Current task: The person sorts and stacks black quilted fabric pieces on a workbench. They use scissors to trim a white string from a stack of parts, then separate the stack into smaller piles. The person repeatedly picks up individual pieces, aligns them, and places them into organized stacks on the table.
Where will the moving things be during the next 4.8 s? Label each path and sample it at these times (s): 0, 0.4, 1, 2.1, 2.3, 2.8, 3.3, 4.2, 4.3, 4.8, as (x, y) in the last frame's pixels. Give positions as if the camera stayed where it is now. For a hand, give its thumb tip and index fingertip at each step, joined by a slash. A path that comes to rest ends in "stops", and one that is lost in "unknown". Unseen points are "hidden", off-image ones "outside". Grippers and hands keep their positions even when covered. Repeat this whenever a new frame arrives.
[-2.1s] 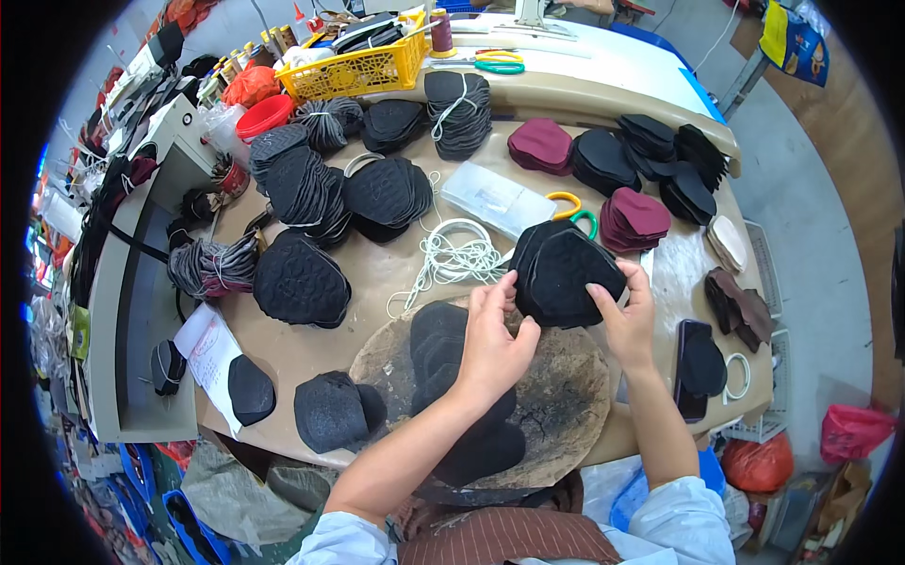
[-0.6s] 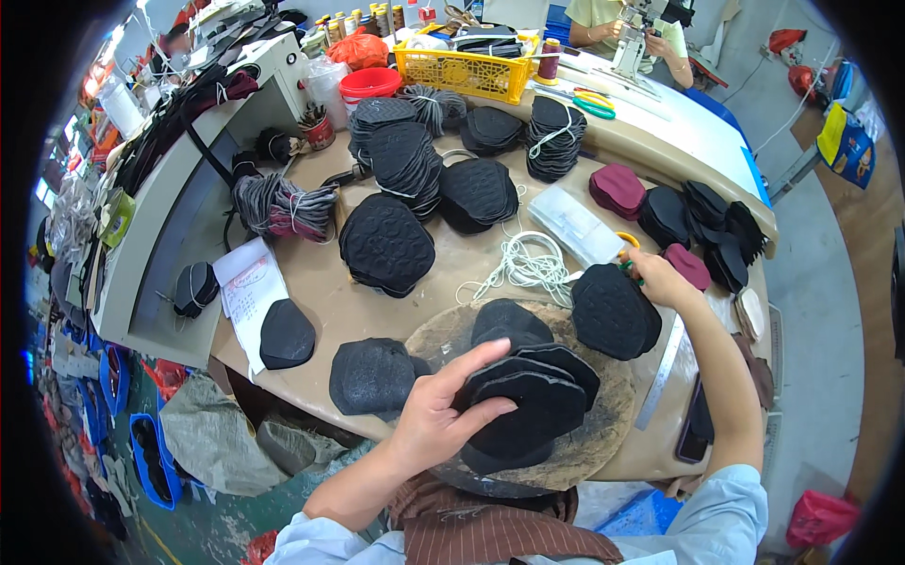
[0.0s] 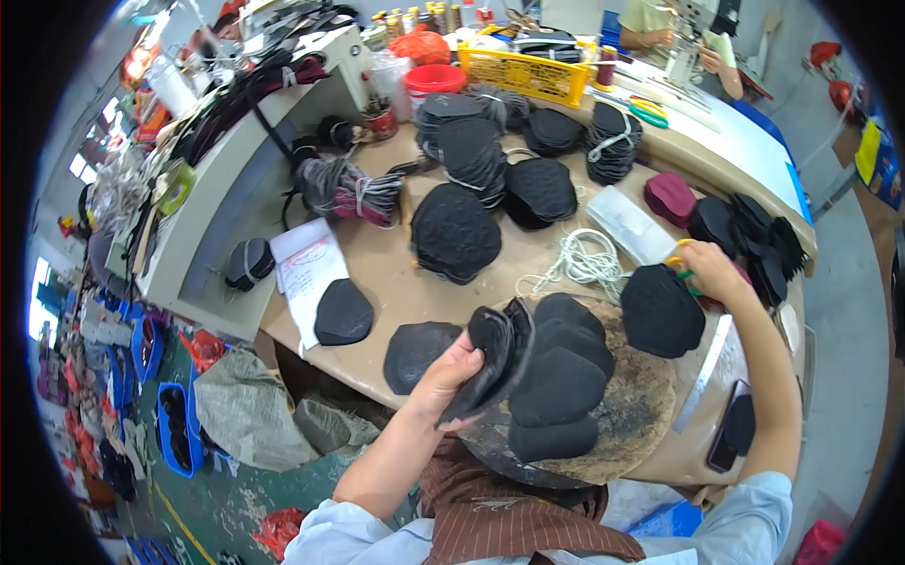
scissors with green and yellow handles: (684, 268) (759, 265) (648, 445) (646, 435) (645, 445) (643, 442) (639, 448) (692, 427) stops
large stack of black quilted fabric pieces: (662, 311) (662, 311) (662, 311) (662, 311) (662, 311) (662, 311) (662, 311) (662, 311) (662, 311) (670, 336)
thin bunch of black quilted fabric pieces: (491, 359) (516, 395) (547, 448) (541, 449) (543, 447) (538, 448) (537, 455) (683, 323) (675, 310) (671, 325)
left hand: (468, 358)/(495, 324) (498, 372)/(502, 336) (531, 440)/(549, 418) (525, 441)/(544, 417) (530, 438)/(547, 414) (522, 437)/(542, 415) (525, 445)/(546, 423) (625, 343)/(600, 302) (624, 285)/(589, 262) (662, 362)/(645, 280)
right hand: (688, 276)/(685, 261) (778, 286)/(772, 242) (646, 489)/(615, 422) (654, 484)/(620, 426) (652, 489)/(612, 428) (649, 480)/(618, 446) (635, 483)/(616, 448) (691, 339)/(706, 288) (687, 319)/(693, 268) (671, 354)/(687, 312)

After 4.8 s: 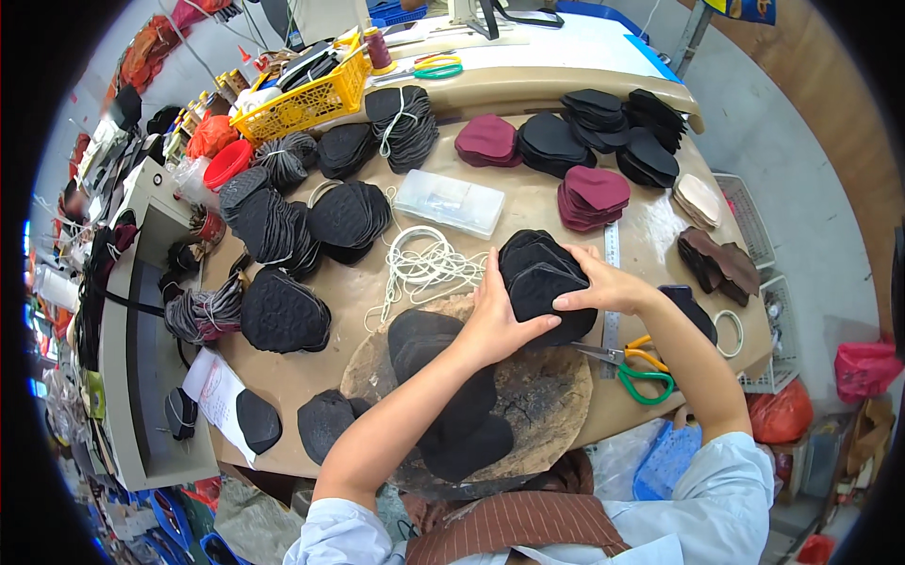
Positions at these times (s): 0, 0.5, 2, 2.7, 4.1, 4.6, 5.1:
large stack of black quilted fabric pieces: (546, 290) (545, 307) (570, 394) (562, 390) (580, 385) (560, 372) (568, 358)
left hand: (550, 320)/(490, 246) (535, 353)/(477, 265) (542, 447)/(524, 333) (530, 437)/(508, 331) (541, 439)/(508, 338) (538, 430)/(488, 331) (540, 411)/(490, 325)
right hand: (556, 307)/(564, 246) (553, 321)/(553, 247) (555, 446)/(560, 359) (539, 453)/(548, 335) (597, 400)/(597, 330) (572, 439)/(588, 396) (581, 407)/(589, 388)

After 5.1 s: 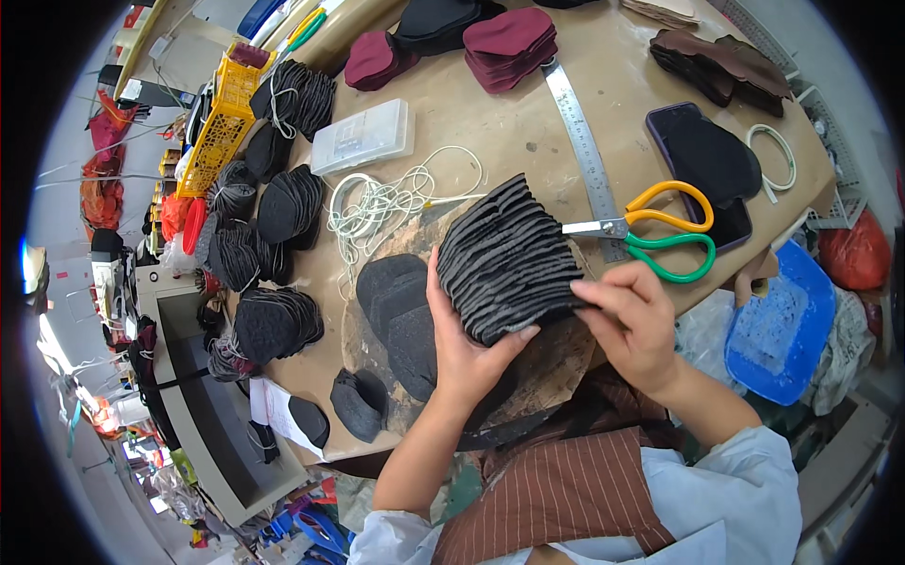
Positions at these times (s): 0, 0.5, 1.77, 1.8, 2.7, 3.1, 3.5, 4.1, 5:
left hand: (534, 332)/(438, 249) (507, 297)/(447, 256) (533, 342)/(439, 263) (532, 342)/(439, 263) (526, 344)/(436, 266) (529, 344)/(440, 268) (529, 344)/(439, 268) (530, 345)/(441, 268) (534, 350)/(445, 271)
right hand: (585, 313)/(578, 290) (578, 298)/(564, 280) (579, 356)/(568, 345) (579, 356)/(568, 348) (561, 357)/(561, 318) (559, 350)/(554, 293) (557, 342)/(558, 310) (544, 349)/(534, 254) (548, 344)/(536, 267)

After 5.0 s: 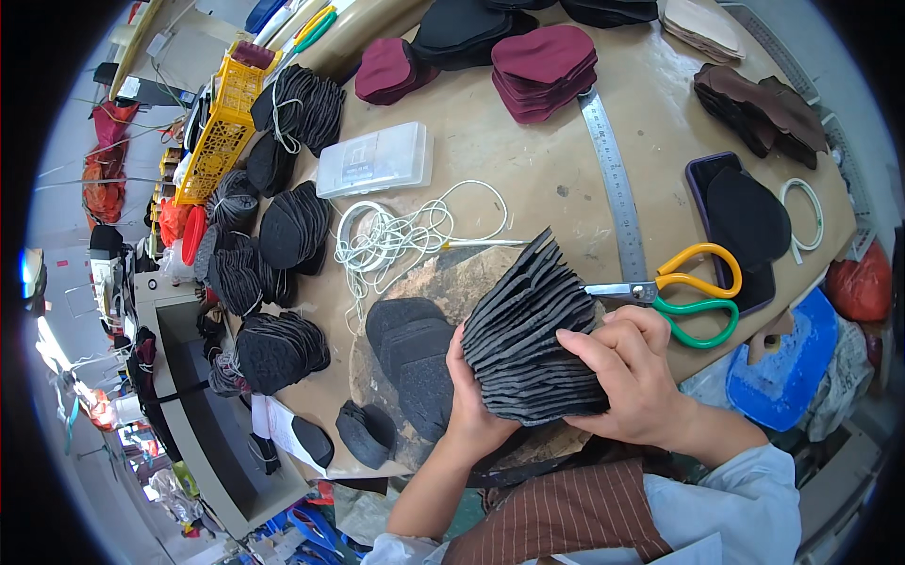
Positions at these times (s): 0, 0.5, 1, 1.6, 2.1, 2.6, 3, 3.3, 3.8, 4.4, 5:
large stack of black quilted fabric pieces: (530, 333) (530, 334) (533, 334) (534, 334) (528, 327) (529, 302) (527, 299) (527, 303) (529, 312) stops
left hand: (549, 399)/(463, 321) (548, 400)/(464, 323) (549, 401)/(465, 320) (551, 398)/(468, 319) (544, 394)/(451, 295) (541, 385)/(440, 261) stops
right hand: (565, 403)/(564, 336) (564, 404)/(569, 345) (551, 424)/(566, 311) (561, 404)/(566, 299) (561, 411)/(558, 254) (562, 406)/(587, 245) (583, 413)/(581, 376) (595, 385)/(572, 379) (583, 397)/(579, 399) (577, 401)/(567, 350) (583, 392)/(563, 369)

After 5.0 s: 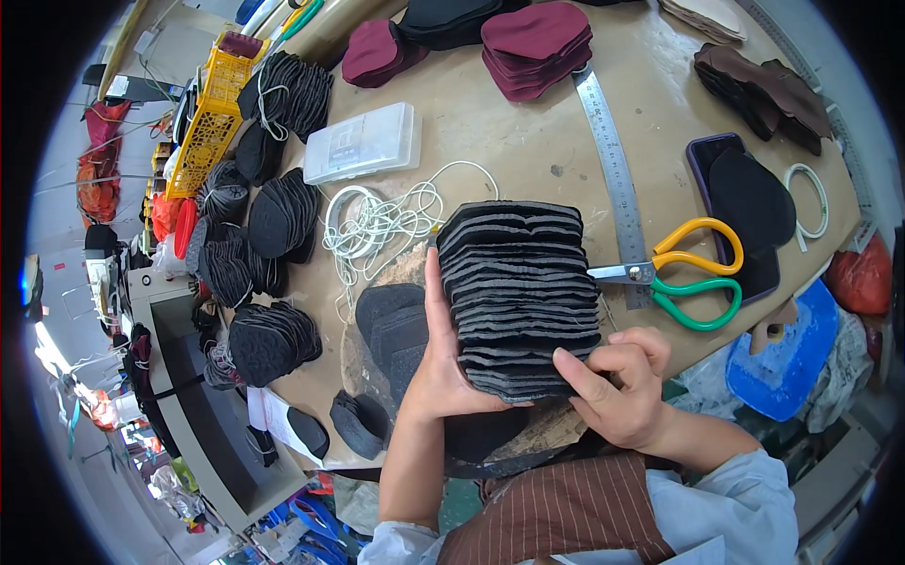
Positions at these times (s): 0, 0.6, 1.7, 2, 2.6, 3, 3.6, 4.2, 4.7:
large stack of black quilted fabric pieces: (519, 298) (518, 298) (517, 276) (520, 270) (517, 273) (516, 273) (516, 282) stops
medium stack of black quilted fabric pieces: hidden hidden (528, 379) (645, 108) (611, 126) stops
left hand: (532, 402)/(425, 251) (533, 394)/(424, 254) (531, 406)/(430, 256) (520, 338)/(438, 254) (516, 336)/(437, 257) (514, 342)/(435, 260) (516, 348)/(431, 257) stops
right hand: (579, 382)/(558, 358) (566, 388)/(557, 350) (563, 396)/(556, 348) (677, 123)/(659, 99) (581, 335)/(573, 296) (573, 332)/(577, 321) (567, 349)/(569, 337) (563, 343)/(550, 317) (555, 342)/(546, 255)

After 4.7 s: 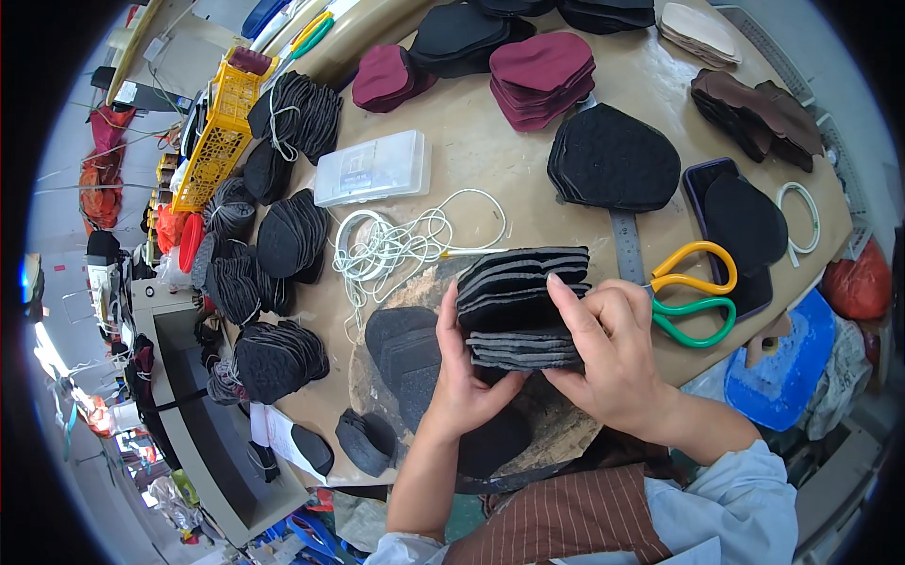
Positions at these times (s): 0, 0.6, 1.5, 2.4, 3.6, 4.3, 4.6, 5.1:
large stack of black quilted fabric pieces: (523, 307) (523, 304) (641, 247) (605, 381) (678, 283) (555, 403) (579, 383) (572, 402)
medium stack of black quilted fabric pieces: (614, 158) (614, 158) (614, 158) (614, 158) (648, 190) (534, 393) hidden hidden
small pile of black quilted fabric pieces: hidden (520, 274) (357, 280) (338, 275) stops
left hand: (521, 373)/(449, 284) (528, 371)/(453, 285) (325, 281)/(296, 265) (574, 369)/(557, 283) (647, 223)/(620, 180) (571, 454)/(492, 348) (593, 442)/(523, 369) (576, 438)/(520, 390)
right hand: (560, 362)/(553, 281) (558, 351)/(552, 308) (658, 275)/(648, 213) (636, 399)/(623, 349) (715, 307)/(695, 269) (581, 432)/(587, 376) (593, 423)/(616, 313) (564, 436)/(583, 333)

